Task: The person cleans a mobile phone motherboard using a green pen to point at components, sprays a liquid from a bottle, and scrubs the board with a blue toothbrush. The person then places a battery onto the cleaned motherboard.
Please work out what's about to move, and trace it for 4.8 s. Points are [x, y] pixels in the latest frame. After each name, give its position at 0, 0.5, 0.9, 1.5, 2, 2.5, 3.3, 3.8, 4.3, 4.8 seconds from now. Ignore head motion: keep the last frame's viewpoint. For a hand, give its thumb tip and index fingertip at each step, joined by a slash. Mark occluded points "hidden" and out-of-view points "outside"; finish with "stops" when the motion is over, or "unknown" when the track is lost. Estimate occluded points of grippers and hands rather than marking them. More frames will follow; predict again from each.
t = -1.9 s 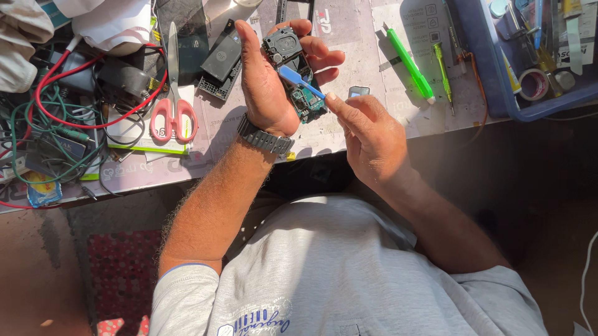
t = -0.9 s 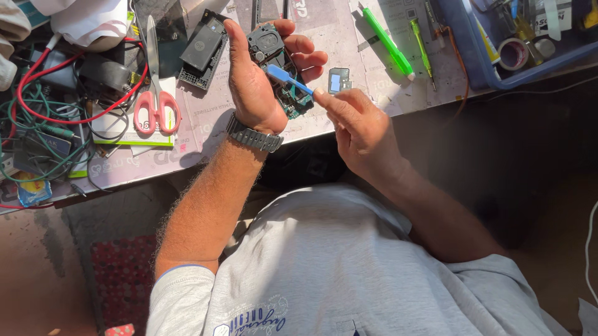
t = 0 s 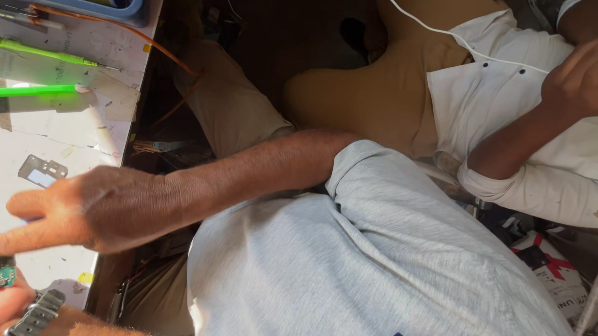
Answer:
blue toothbrush: outside outside outside outside [16, 278] [39, 272] [22, 254] [20, 251] [3, 217] [39, 231]
right hand: [65, 223]/[2, 242] [77, 260]/outside [45, 255]/outside [61, 242]/outside [66, 253]/outside [70, 252]/[28, 278] [66, 233]/[7, 256] [68, 231]/[6, 259] [58, 209]/[9, 212] [75, 225]/[34, 226]

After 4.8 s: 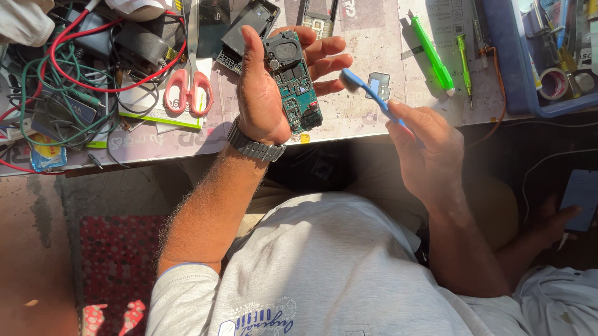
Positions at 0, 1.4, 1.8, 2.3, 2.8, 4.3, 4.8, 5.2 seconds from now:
green phone motherboard: [292, 81] [299, 83] [301, 83] [316, 87] [322, 90] [308, 82] [311, 90] [315, 91]
blue toothbrush: [384, 106] [356, 107] [365, 100] [352, 83] [355, 81] [371, 106] [382, 112] [365, 121]
left hand: [239, 35]/[310, 40] [260, 40]/[314, 48] [258, 34]/[316, 47] [282, 44]/[335, 51] [286, 45]/[338, 52] [278, 31]/[325, 59] [284, 30]/[330, 67] [288, 30]/[335, 67]
right hand: [391, 125]/[394, 104] [362, 128]/[351, 111] [372, 122]/[369, 103] [334, 100]/[338, 88] [335, 98]/[332, 90] [382, 118]/[379, 106] [386, 120]/[383, 108] [378, 125]/[375, 114]

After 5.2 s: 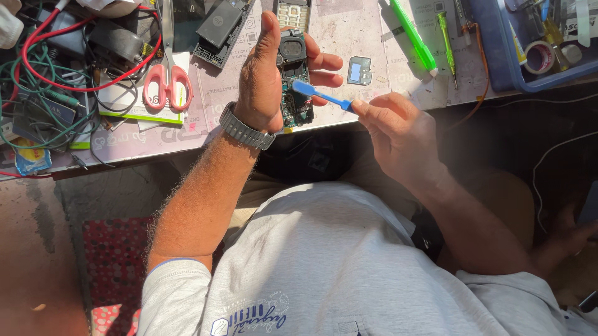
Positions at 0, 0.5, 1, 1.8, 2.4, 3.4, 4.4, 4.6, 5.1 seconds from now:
blue toothbrush: [349, 106] [364, 89] [357, 94] [334, 96] [343, 116] [343, 100] [341, 101] [334, 106] [344, 105]
left hand: [257, 16]/[312, 52] [262, 16]/[314, 57] [257, 15]/[312, 54] [237, 25]/[306, 54] [246, 23]/[304, 49] [253, 21]/[309, 49] [247, 23]/[309, 42] [239, 22]/[304, 39] [236, 20]/[298, 37]
right hand: [362, 110]/[357, 99] [374, 100]/[368, 92] [366, 100]/[359, 88] [355, 104]/[345, 91] [356, 121]/[345, 112] [353, 112]/[343, 103] [353, 114]/[343, 99] [350, 118]/[340, 101] [346, 115]/[352, 93]

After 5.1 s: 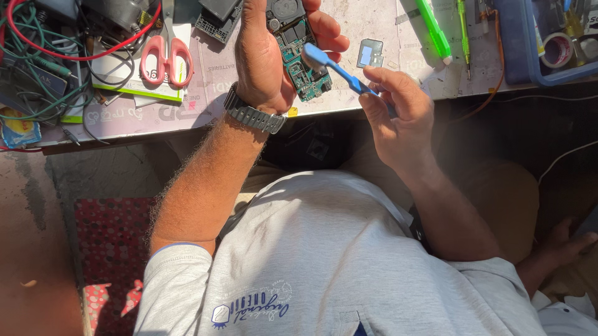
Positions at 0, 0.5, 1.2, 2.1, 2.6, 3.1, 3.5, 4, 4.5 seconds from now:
green phone motherboard: [299, 49] [305, 55] [282, 51] [292, 56] [295, 61] [300, 66] [295, 64] [300, 79] [294, 77]
blue toothbrush: [358, 86] [348, 45] [334, 92] [341, 69] [356, 65] [358, 66] [365, 60] [363, 65] [345, 67]
left hand: outside/[314, 8] [262, 17]/outside [227, 10]/[305, 7] [238, 8]/[320, 12] [246, 7]/[323, 19] [252, 11]/[330, 25] [246, 10]/[326, 24] [276, 15]/[335, 39] [260, 9]/[327, 24]
right hand: [359, 98]/[367, 73] [338, 75]/[345, 57] [352, 102]/[340, 85] [353, 81]/[345, 65] [367, 72]/[357, 56] [366, 74]/[359, 55] [378, 79]/[369, 63] [386, 71]/[368, 64] [365, 80]/[353, 63]

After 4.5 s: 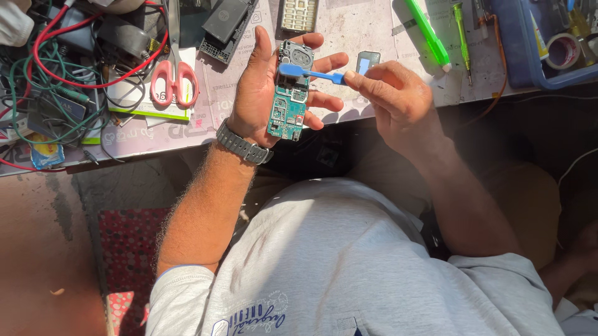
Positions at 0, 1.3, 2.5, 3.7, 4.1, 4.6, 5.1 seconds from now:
blue toothbrush: [340, 79] [352, 84] [334, 84] [329, 100] [328, 98] [330, 109] [328, 109]
left hand: [253, 32]/[322, 38] [238, 31]/[313, 45] [233, 22]/[323, 38] [248, 27]/[330, 47] [254, 34]/[330, 48] [256, 36]/[328, 47] [258, 33]/[325, 47]
right hand: [362, 91]/[347, 76] [370, 98]/[350, 86] [353, 102]/[340, 87] [354, 105]/[331, 100] [359, 95]/[334, 94] [358, 103]/[332, 100] [356, 103]/[334, 100]

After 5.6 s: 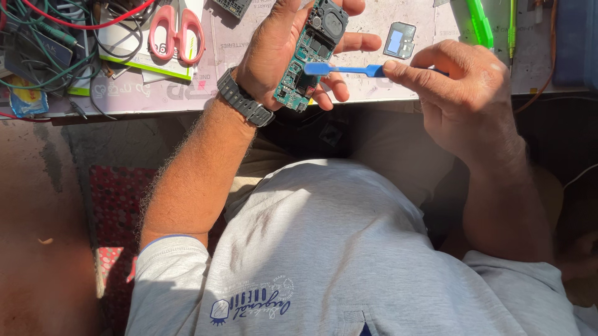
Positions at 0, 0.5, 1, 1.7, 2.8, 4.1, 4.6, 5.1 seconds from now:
green phone motherboard: [311, 56] [317, 61] [321, 58] [323, 57] [177, 17] [332, 49] [337, 86] [337, 86]
blue toothbrush: [376, 71] [372, 82] [370, 78] [378, 69] [335, 29] outside outside outside
left hand: outside/[357, 7] outside/[367, 14] outside/[366, 15] outside/[362, 9] outside/[156, 9] [330, 21]/outside outside outside
right hand: [404, 74]/[378, 71] [395, 84]/[371, 76] [390, 80]/[373, 73] [401, 81]/[385, 65] [356, 53]/[362, 37] outside outside outside

